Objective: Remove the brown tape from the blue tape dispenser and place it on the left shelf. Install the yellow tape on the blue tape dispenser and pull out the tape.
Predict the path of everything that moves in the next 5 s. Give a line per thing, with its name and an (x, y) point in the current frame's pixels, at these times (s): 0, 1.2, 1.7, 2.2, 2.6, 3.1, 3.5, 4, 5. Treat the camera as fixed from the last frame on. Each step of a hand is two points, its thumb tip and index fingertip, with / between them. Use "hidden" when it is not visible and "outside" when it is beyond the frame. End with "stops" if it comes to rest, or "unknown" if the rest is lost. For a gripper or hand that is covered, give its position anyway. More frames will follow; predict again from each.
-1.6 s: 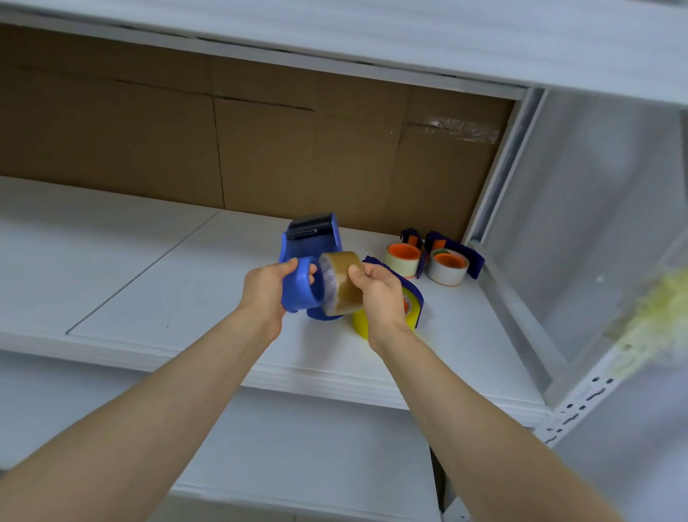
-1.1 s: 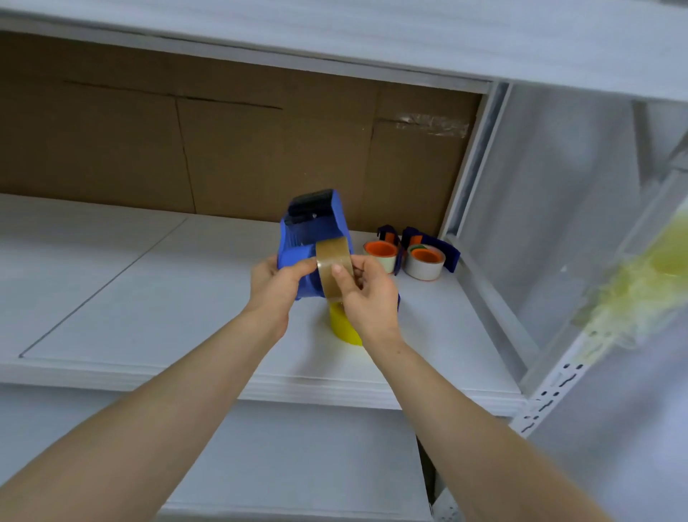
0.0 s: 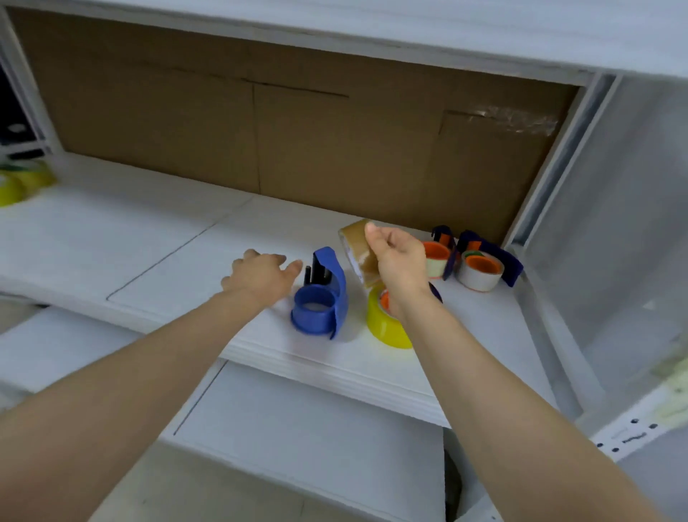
brown tape roll: (361, 254) outside outside outside outside hidden hidden hidden hidden
yellow tape roll: hidden outside outside outside outside (162, 240) (334, 312) (506, 293) (500, 293)
left hand: (299, 258)/(281, 254) outside outside outside outside (146, 249)/(164, 240) (329, 296)/(343, 298) (504, 277)/(506, 281) (400, 295)/(394, 261)
right hand: (370, 224)/(365, 239) outside outside outside outside (147, 256)/(153, 241) (306, 355)/(321, 337) (481, 330)/(496, 317) (515, 291)/(513, 283)

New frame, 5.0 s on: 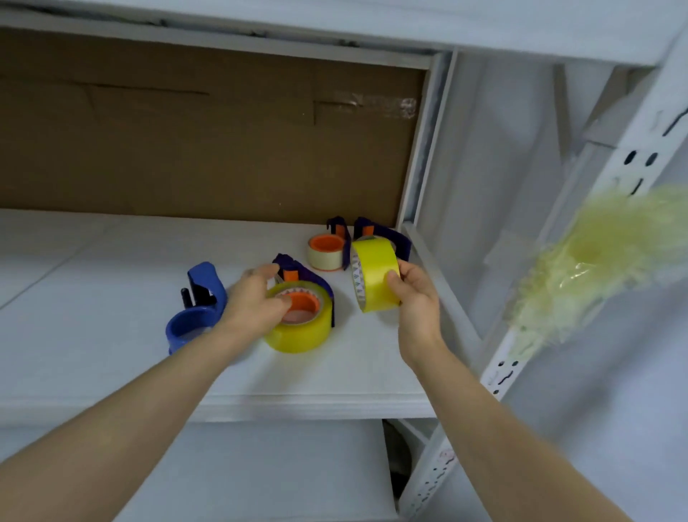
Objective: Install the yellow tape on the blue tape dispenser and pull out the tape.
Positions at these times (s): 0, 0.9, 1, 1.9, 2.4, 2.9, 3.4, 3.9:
blue tape dispenser: (198, 310) (195, 345) (190, 330) (184, 341) stops
yellow tape roll: (375, 274) (214, 314) (227, 305) (214, 272) (220, 278) (222, 260) (219, 266) (192, 331)
left hand: (286, 297)/(277, 263) (166, 338)/(176, 340) (166, 341)/(176, 335) (205, 283)/(208, 255) (205, 270)/(222, 270) (202, 273)/(225, 258) (190, 244)/(215, 256) (175, 318)/(184, 316)
right hand: (388, 270)/(382, 263) (236, 287)/(227, 290) (244, 280)/(238, 286) (222, 264)/(228, 236) (241, 259)/(219, 234) (240, 261)/(246, 242) (234, 266)/(244, 244) (209, 301)/(219, 304)

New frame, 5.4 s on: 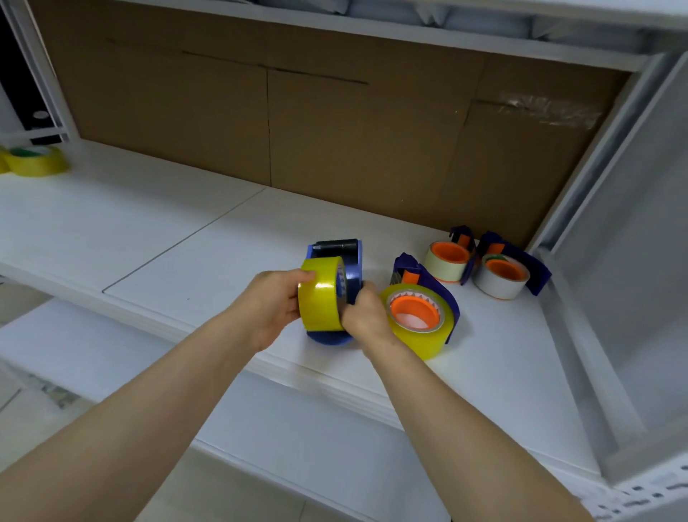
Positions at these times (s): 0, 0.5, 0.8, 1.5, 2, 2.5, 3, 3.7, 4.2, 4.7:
blue tape dispenser: (338, 282) (332, 291) (329, 292) (333, 290) (331, 293) (330, 292) (329, 302) (332, 300) (326, 296) (334, 275)
yellow tape roll: (323, 294) (325, 303) (321, 302) (320, 302) (320, 302) (319, 302) (324, 302) (341, 301) (349, 300) (362, 281)
left hand: (313, 277)/(320, 278) (320, 289)/(332, 287) (315, 286)/(325, 291) (315, 286)/(324, 290) (321, 289)/(319, 292) (330, 284)/(329, 286) (311, 266)/(339, 279) (351, 306)/(346, 286) (357, 304)/(353, 283) (341, 258)/(341, 263)
right hand: (333, 295)/(343, 290) (332, 284)/(335, 315) (324, 316)/(322, 314) (321, 326)/(325, 313) (319, 327)/(328, 319) (321, 336)/(331, 329) (330, 280)/(328, 277) (353, 254)/(353, 256) (362, 261)/(359, 268) (394, 249)/(391, 250)

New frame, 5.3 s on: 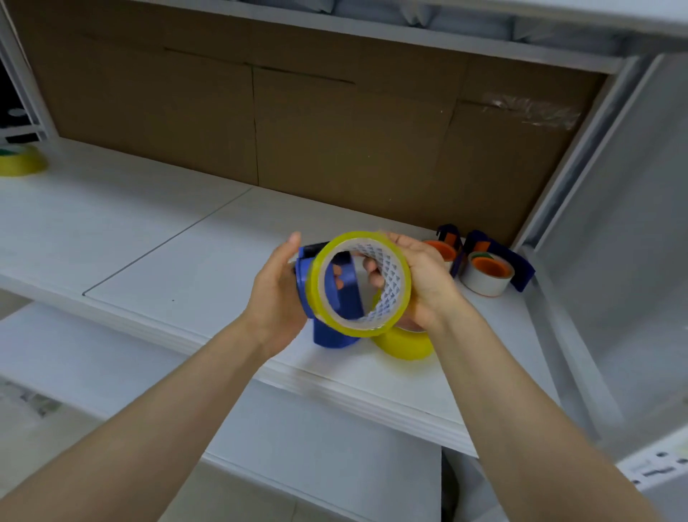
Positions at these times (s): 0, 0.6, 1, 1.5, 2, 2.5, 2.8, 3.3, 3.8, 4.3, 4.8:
blue tape dispenser: (328, 293) (323, 242) (315, 237) (310, 244) (318, 241) (318, 253) (323, 255) (330, 271) (341, 259) (332, 297) (338, 279)
yellow tape roll: (358, 284) (343, 281) (347, 277) (342, 283) (341, 279) (336, 291) (338, 300) (330, 302) (336, 294) (318, 313) (334, 326)
left hand: (301, 239)/(341, 255) (360, 306)/(339, 257) (371, 312)/(332, 251) (356, 318)/(346, 265) (365, 311)/(365, 275) (351, 301)/(354, 273) (358, 308)/(359, 278) (352, 294)/(342, 286) (350, 285)/(345, 287) (329, 287)/(331, 298) (355, 307)/(329, 308)
right hand: (371, 245)/(366, 241) (388, 210)/(371, 230) (358, 262)/(354, 258) (355, 279)/(349, 264) (355, 281)/(341, 265) (356, 261)/(357, 247) (333, 264)/(337, 261) (352, 246)/(353, 248) (373, 236)/(368, 237) (362, 249)/(377, 255) (368, 280)/(386, 286)

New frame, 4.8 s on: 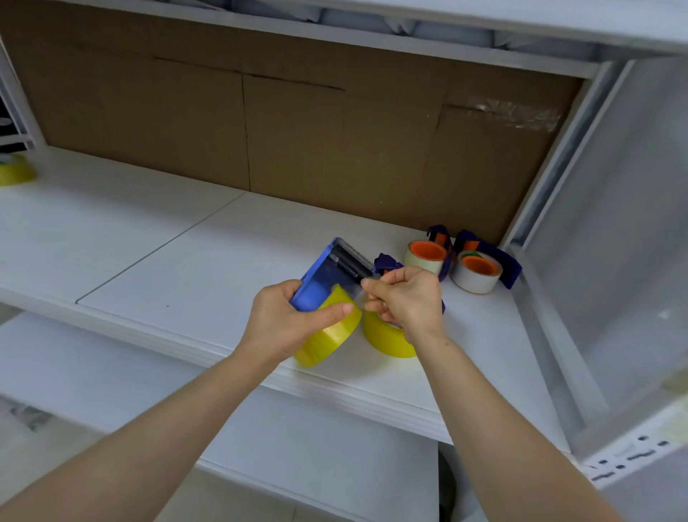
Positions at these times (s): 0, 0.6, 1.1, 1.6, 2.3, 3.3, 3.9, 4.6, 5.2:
blue tape dispenser: (331, 280) (328, 282) (335, 276) (343, 290) (337, 290) (335, 276) (361, 262) (372, 271) (370, 264)
yellow tape roll: (328, 326) (327, 329) (332, 317) (333, 309) (320, 303) (310, 286) (324, 276) (334, 286) (335, 276)
left hand: (348, 307)/(323, 308) (344, 302)/(305, 317) (339, 283)/(311, 309) (357, 324)/(351, 305) (347, 293)/(341, 300) (325, 258)/(315, 285) (317, 241)/(322, 282) (321, 245)/(330, 290) (312, 229)/(329, 269)
right hand: (361, 281)/(378, 285) (360, 264)/(375, 266) (352, 244)/(369, 253) (359, 238)/(375, 245) (362, 229)/(379, 235) (360, 221)/(370, 235) (376, 221)/(349, 219) (377, 236)/(358, 239) (373, 239)/(358, 238)

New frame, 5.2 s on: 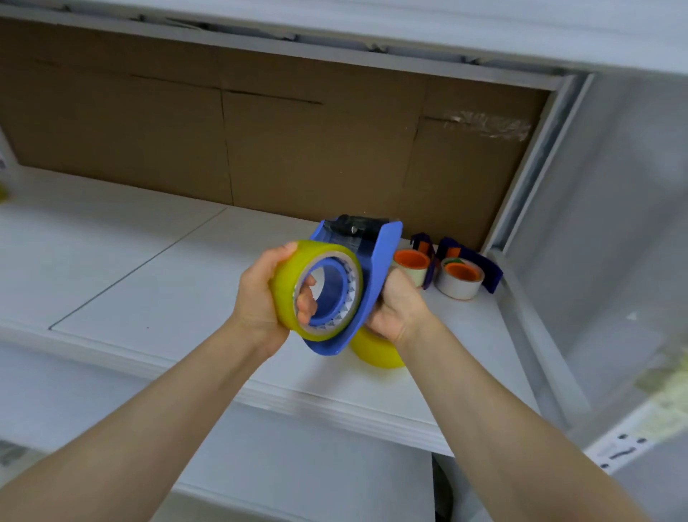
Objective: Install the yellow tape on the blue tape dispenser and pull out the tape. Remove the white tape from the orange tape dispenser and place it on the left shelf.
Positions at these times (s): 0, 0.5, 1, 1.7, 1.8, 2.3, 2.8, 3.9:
blue tape dispenser: (353, 278) (452, 256) (483, 338) stops
yellow tape roll: (318, 291) (424, 264) (473, 355) stops
orange and navy tape dispenser: (468, 267) (468, 267) (468, 267) (468, 267) (458, 260) (465, 207) (305, 238) (280, 260)
white tape roll: (459, 279) (459, 279) (459, 279) (459, 279) (458, 274) (456, 229) (297, 270) (292, 297)
left hand: (292, 245)/(311, 285) (389, 214)/(434, 256) (399, 250)/(395, 257) (394, 241)/(390, 241) (390, 241)/(386, 238) (369, 227)/(370, 225) (308, 267)/(301, 257) (270, 279)/(273, 279)
right hand: (355, 252)/(341, 252) (432, 271)/(446, 254) (493, 340)/(499, 329) (465, 266)/(488, 243) (466, 264)/(491, 243) (473, 237)/(484, 226) (314, 266)/(323, 252) (277, 304)/(288, 289)

